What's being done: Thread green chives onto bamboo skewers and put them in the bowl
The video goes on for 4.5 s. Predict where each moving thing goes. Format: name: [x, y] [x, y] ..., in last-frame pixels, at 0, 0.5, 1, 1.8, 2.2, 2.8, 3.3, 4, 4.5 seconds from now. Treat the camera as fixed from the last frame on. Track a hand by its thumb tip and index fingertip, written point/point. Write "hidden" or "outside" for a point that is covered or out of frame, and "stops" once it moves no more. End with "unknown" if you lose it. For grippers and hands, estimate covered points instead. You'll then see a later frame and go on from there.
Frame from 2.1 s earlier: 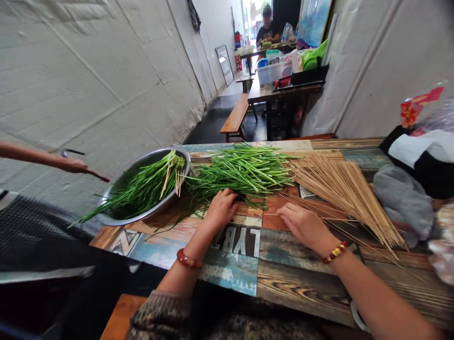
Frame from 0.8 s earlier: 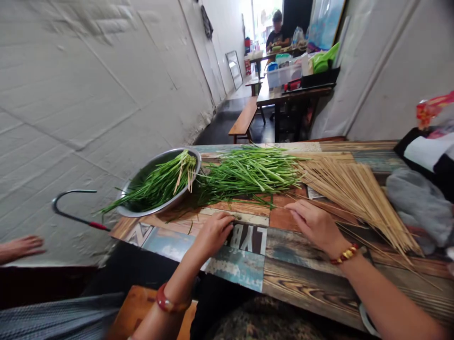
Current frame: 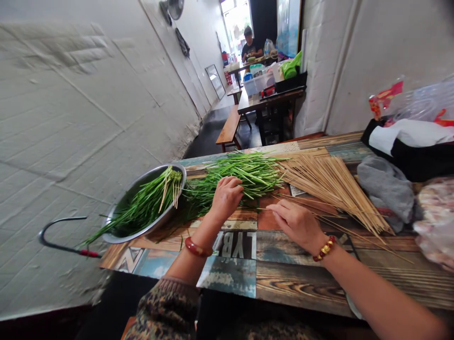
bamboo skewer: hidden [308, 207] [296, 213] [293, 213] [287, 215] [295, 241] [301, 247] [297, 243] [299, 244]
green chive stalk: [234, 193] [256, 198] [262, 204] [256, 201] [258, 203] [258, 199] [252, 204] [263, 213] [264, 218]
left hand: [243, 192]/[245, 192] [262, 197]/[261, 202] [264, 206]/[266, 213] [257, 202]/[261, 204] [259, 204]/[263, 207] [255, 202]/[259, 199] [263, 206]/[265, 204] [265, 218]/[267, 222] [272, 218]/[271, 221]
right hand: [276, 212]/[267, 209] [294, 196]/[291, 193] [279, 203]/[273, 197] [281, 210]/[273, 203] [288, 216]/[268, 198] [275, 211]/[269, 205] [275, 214]/[269, 207] [275, 211]/[271, 204] [274, 211]/[275, 214]

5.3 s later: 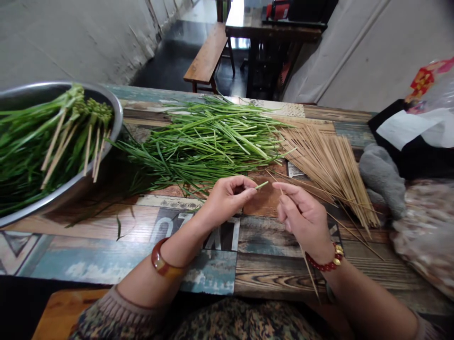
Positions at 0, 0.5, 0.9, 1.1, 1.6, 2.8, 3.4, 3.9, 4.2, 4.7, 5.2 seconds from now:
green chive stalk: [254, 189] [256, 189] [254, 188] [255, 189] [247, 192] [244, 187] [247, 190] stops
left hand: [259, 191]/[258, 194] [261, 192]/[266, 193] [259, 192]/[263, 192] [259, 192]/[264, 197] [250, 196]/[247, 201] [253, 193]/[256, 195] [257, 204]/[255, 195] [257, 195]/[261, 197] [255, 194]/[261, 194] [256, 192]/[254, 200] [257, 196]/[260, 195]
right hand: [280, 197]/[270, 188] [273, 199]/[260, 191] [275, 198]/[265, 192] [274, 197]/[263, 189] [275, 195]/[265, 194] [272, 197]/[262, 199] [279, 194]/[267, 192] [272, 199]/[259, 198] [271, 199]/[261, 203] [266, 204]/[255, 202] [271, 202]/[262, 191]

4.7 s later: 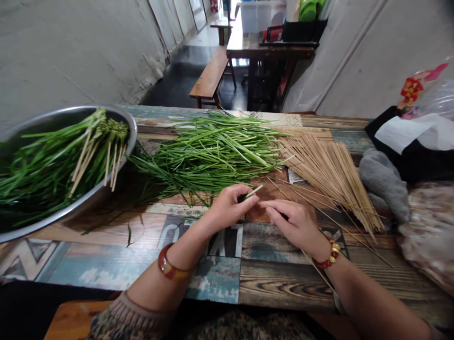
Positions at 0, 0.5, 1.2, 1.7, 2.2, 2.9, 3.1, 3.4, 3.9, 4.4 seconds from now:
green chive stalk: [247, 195] [249, 196] [258, 199] stops
right hand: [268, 210]/[257, 208] [272, 208]/[264, 197] [271, 208]/[262, 203] [271, 208]/[261, 205] [272, 208]/[260, 203] [270, 207]/[265, 208] [270, 208]/[265, 210] [268, 206]/[266, 212] [268, 206]/[266, 207] [265, 208]/[264, 212]

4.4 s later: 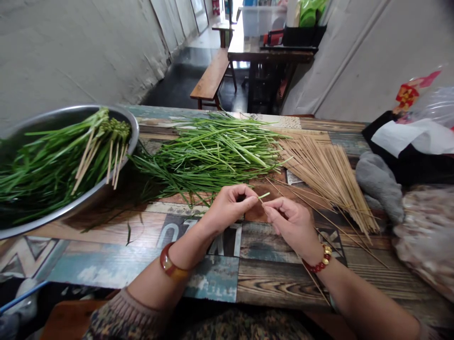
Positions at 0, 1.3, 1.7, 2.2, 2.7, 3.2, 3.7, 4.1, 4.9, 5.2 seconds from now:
bamboo skewer: [297, 254] [306, 275] [309, 269] [306, 263] [298, 256] stops
green chive stalk: [258, 198] [230, 217] [238, 213] [261, 204] [259, 207] [261, 206] stops
green chive stalk: hidden hidden [235, 190] [260, 192] [260, 196] [261, 196] [262, 196] [262, 196] stops
left hand: [259, 199]/[257, 206] [209, 196]/[205, 197] [234, 194]/[236, 193] [267, 196]/[265, 196] [265, 198]/[264, 200] [264, 197]/[265, 200] [264, 198]/[265, 200] [263, 197]/[265, 201] [262, 197]/[262, 204] [263, 201]/[263, 209]
right hand: [264, 208]/[263, 212] [259, 217]/[255, 212] [261, 215]/[256, 209] [269, 207]/[264, 202] [269, 208]/[263, 201] [270, 206]/[263, 201] [271, 207]/[262, 200] [271, 206]/[263, 201] [270, 206]/[272, 188] [269, 205]/[269, 191]

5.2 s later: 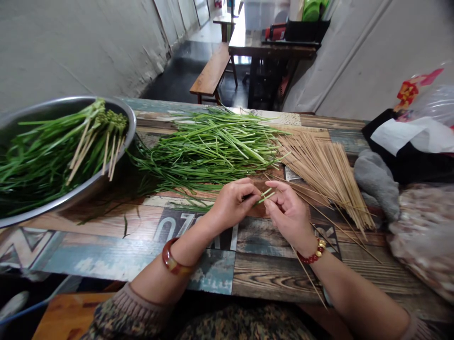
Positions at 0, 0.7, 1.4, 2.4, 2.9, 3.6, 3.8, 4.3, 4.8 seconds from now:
bamboo skewer: [295, 252] [293, 250] [296, 265] [297, 255] [296, 254] stops
green chive stalk: [260, 201] [263, 198] [236, 212] [252, 204] [254, 204] [254, 204] [254, 204] [254, 206] [254, 209]
green chive stalk: [260, 195] [262, 195] [236, 209] [252, 200] [254, 201] [254, 201] [254, 201] [254, 203] [254, 206]
green chive stalk: hidden hidden [237, 183] [253, 188] [255, 191] [256, 192] [256, 192] [258, 194] [259, 198]
left hand: [260, 196]/[260, 204] [263, 198]/[263, 205] [236, 179]/[239, 181] [255, 189]/[257, 192] [258, 192]/[255, 199] [259, 193]/[257, 200] [259, 193]/[257, 201] [263, 196]/[259, 202] [264, 200]/[259, 206]
right hand: [266, 201]/[266, 186] [265, 202]/[265, 194] [255, 211]/[254, 206] [264, 204]/[260, 195] [263, 204]/[259, 196] [264, 203]/[259, 197] [263, 203]/[259, 197] [264, 203]/[263, 195] [265, 204]/[265, 195]

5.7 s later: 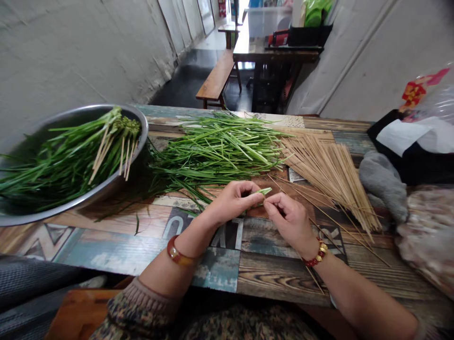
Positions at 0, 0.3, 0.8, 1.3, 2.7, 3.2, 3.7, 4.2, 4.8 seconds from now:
green chive stalk: [260, 194] [264, 200] [262, 197] [263, 194] [247, 215] [251, 212] [251, 213] [253, 213] [255, 212]
green chive stalk: [260, 192] [264, 199] [262, 195] [263, 192] [247, 212] [251, 209] [251, 210] [253, 211] [255, 210]
green chive stalk: [260, 190] [264, 198] [262, 192] [263, 190] [247, 208] [251, 207] [251, 208] [253, 208] [255, 207]
green chive stalk: hidden hidden hidden hidden [252, 190] [261, 192] stops
left hand: [267, 196]/[260, 203] [273, 204]/[261, 210] [266, 198]/[263, 206] [266, 195]/[262, 206] [253, 194]/[254, 194] [264, 194]/[262, 197] [267, 195]/[263, 198] [266, 195]/[263, 200] [263, 193]/[261, 199]
right hand: [266, 204]/[266, 209] [269, 198]/[268, 202] [274, 196]/[269, 201] [268, 202]/[264, 209] [266, 205]/[266, 197] [269, 202]/[262, 198] stops

